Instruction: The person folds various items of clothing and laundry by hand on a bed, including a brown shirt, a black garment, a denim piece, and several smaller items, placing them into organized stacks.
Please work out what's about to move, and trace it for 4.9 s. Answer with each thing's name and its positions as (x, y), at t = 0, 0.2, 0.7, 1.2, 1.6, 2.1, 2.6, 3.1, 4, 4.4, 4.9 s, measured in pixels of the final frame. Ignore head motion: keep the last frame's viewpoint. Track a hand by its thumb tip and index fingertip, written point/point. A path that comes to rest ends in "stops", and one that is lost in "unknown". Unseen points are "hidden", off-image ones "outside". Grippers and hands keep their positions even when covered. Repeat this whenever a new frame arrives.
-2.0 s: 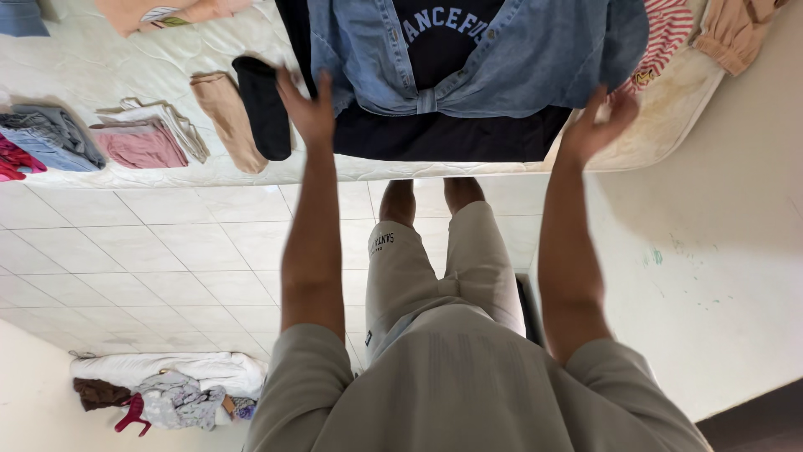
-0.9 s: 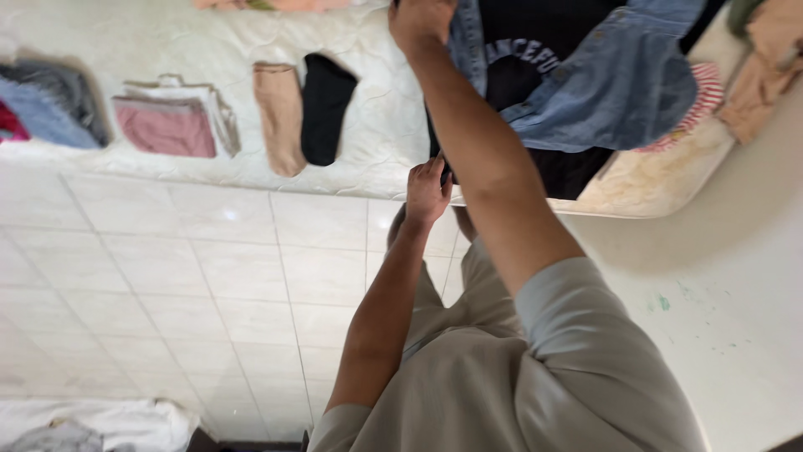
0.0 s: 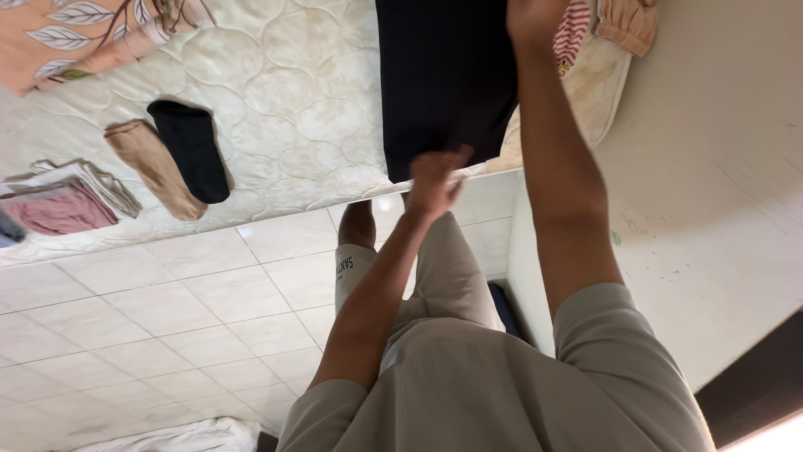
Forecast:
black top with attached denim vest: (445, 75) (454, 76) (445, 104) (440, 128) (450, 132) (445, 99) (427, 88) (424, 134) outside outside outside
left hand: (464, 176)/(461, 151) (400, 115)/(366, 96) (401, 173)/(391, 159) (401, 221)/(394, 204) (408, 233)/(379, 196) (386, 72)/(359, 41) (406, 107)/(352, 87) (414, 190)/(399, 168) outside outside outside

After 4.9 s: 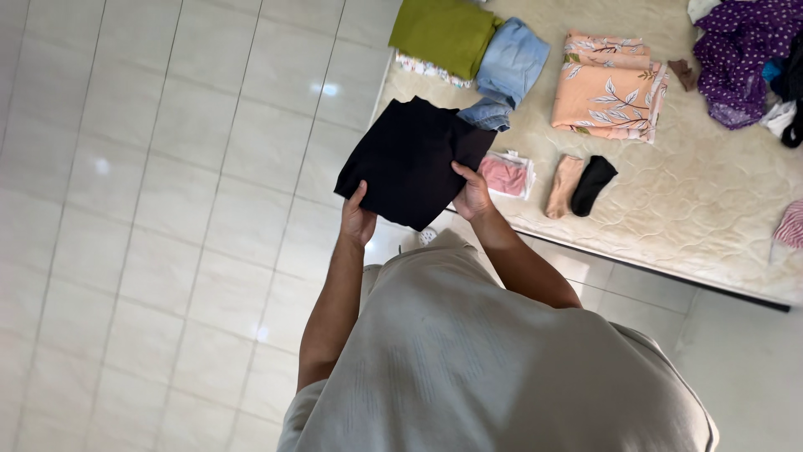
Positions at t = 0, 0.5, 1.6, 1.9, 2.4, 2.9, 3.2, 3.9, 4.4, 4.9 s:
black top with attached denim vest: (412, 159) (424, 59) (490, 12) (483, 7) (462, 6) stops
left hand: (364, 180)/(371, 168) (381, 54)/(383, 52) (457, 6)/outside (454, 23)/outside (382, 26)/outside (289, 101)/(307, 89) (325, 176)/(338, 173) (516, 329)/(524, 335) (740, 356)/(745, 358) outside
right hand: (456, 164)/(447, 149) (457, 87)/(455, 77) (494, 49)/(514, 45) (480, 29)/(502, 30) (400, 75)/(425, 69) (326, 156)/(339, 152) (340, 248)/(348, 245) (522, 411)/(528, 411) (672, 447)/(680, 445) outside

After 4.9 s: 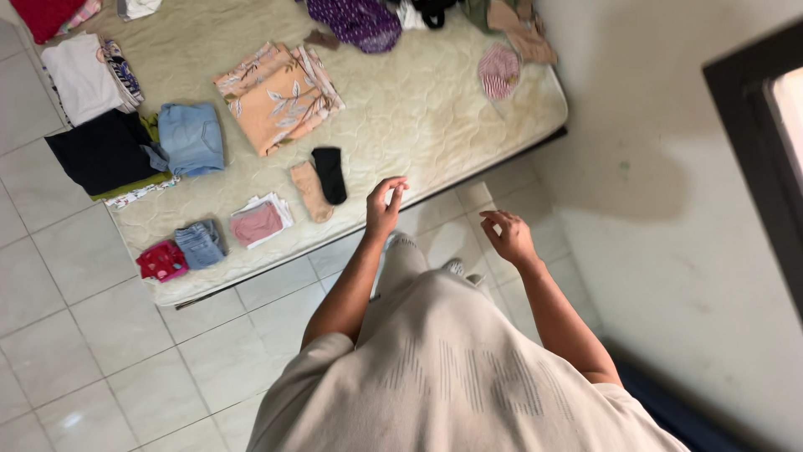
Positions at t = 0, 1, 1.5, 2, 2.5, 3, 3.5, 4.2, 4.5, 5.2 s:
purple polka-dot garment: (358, 20) (358, 20) (382, 24) (370, 14) (386, 43) outside (460, 22) (475, 18) (454, 82) (490, 154)
left hand: (401, 187)/(404, 181) (435, 147)/(412, 128) (431, 140)/(410, 125) (440, 98)/(426, 98) (456, 152)/(433, 140) (442, 94)/(418, 84) (446, 22)/(443, 8) (357, 11)/outside (367, 89)/(369, 83) (408, 122)/(402, 123)
right hand: (487, 224)/(485, 216) (428, 10)/outside outside outside (435, 9)/outside outside outside outside (629, 14)/(615, 10) (577, 99)/(572, 100)

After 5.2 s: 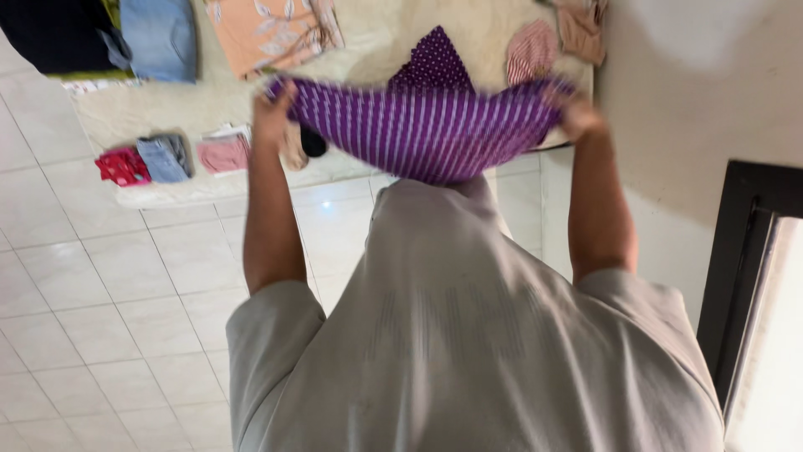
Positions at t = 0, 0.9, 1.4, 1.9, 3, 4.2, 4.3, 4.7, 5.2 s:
purple polka-dot garment: (427, 123) (428, 68) (422, 101) (333, 4) (378, 100) (341, 83) (342, 84) (351, 100) (388, 80)
left hand: (293, 85)/(290, 81) (274, 123)/(273, 123) (286, 108)/(291, 115) (124, 57)/(138, 65) (296, 196)/(300, 200) (340, 184)/(333, 183) (340, 186)/(333, 185) (380, 176)/(375, 172) (361, 141)/(342, 137)
right hand: (544, 85)/(541, 78) (584, 68)/(588, 69) (574, 55)/(573, 59) unknown

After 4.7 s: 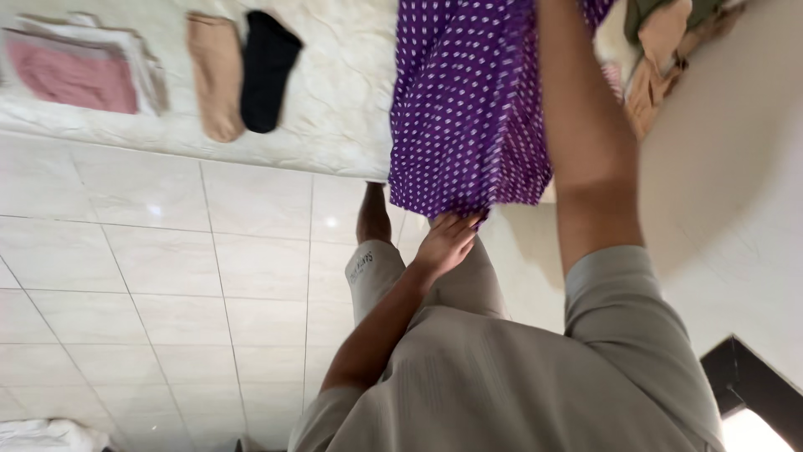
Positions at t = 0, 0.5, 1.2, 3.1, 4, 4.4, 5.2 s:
purple polka-dot garment: (470, 100) (526, 86) (536, 109) (571, 43) (549, 118) (590, 145) (581, 42)
left hand: (469, 237)/(468, 233) (448, 160)/(421, 140) (482, 183)/(453, 140) outside (478, 196)/(462, 189) (508, 233)/(494, 201) (506, 88)/(491, 91)
right hand: (464, 37)/(466, 21) (549, 135)/(551, 129) (544, 151)/(551, 151) (609, 143)/(630, 140) (580, 206)/(576, 197) (641, 231)/(627, 217) (627, 104)/(646, 89)

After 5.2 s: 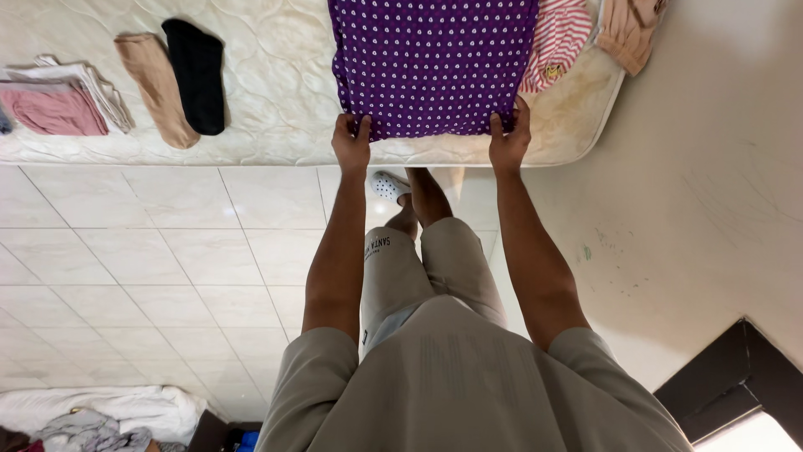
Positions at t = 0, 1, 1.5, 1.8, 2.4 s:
purple polka-dot garment: (432, 65) (434, 82) (399, 95) (407, 97) (335, 220)
red and white striped baby cap: (557, 41) (557, 41) (576, 44) (589, 53) (589, 53)
left hand: (369, 118)/(359, 122) (387, 118)/(364, 103) (347, 125)/(329, 116) (354, 133)/(346, 128) (255, 278)/(245, 266)
right hand: (498, 116)/(515, 99) (497, 106)/(514, 84) (506, 80)/(528, 66) (457, 111)/(464, 101) (426, 229)/(432, 186)

